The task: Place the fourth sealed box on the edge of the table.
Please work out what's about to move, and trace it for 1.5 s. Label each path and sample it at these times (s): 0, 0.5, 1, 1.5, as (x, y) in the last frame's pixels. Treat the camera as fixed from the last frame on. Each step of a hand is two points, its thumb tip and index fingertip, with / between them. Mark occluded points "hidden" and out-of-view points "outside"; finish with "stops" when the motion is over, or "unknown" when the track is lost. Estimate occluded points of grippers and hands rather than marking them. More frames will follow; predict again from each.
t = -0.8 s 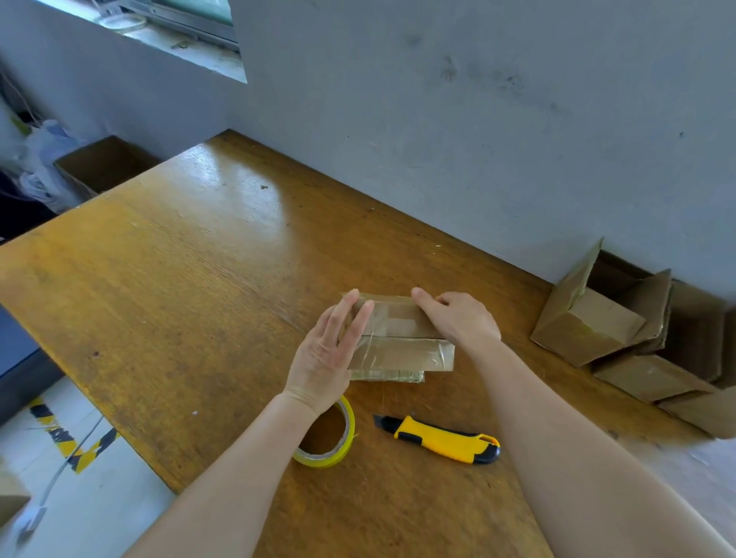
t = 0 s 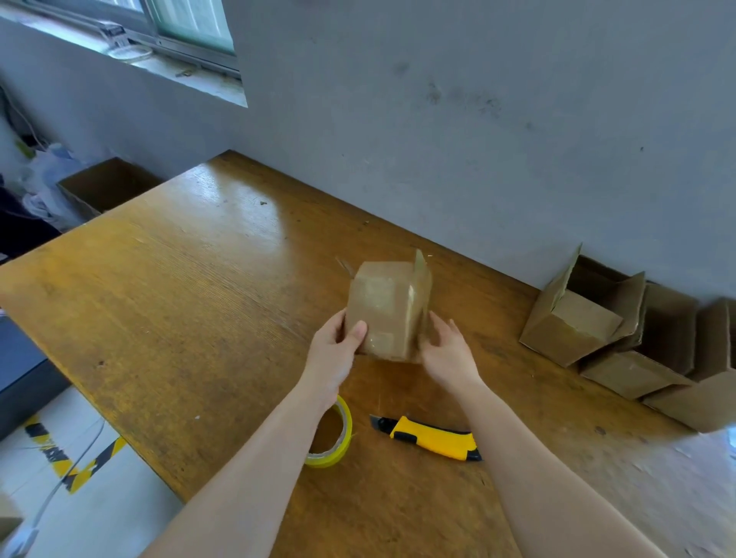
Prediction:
small brown cardboard box: (389, 311) (412, 329) (393, 329) (448, 300)
left hand: (360, 321)/(359, 305) (384, 346)/(370, 314) (387, 359)/(365, 329) (421, 304)/(422, 274)
right hand: (424, 328)/(428, 306) (422, 319)/(426, 343) (400, 366)/(432, 337) (472, 328)/(493, 294)

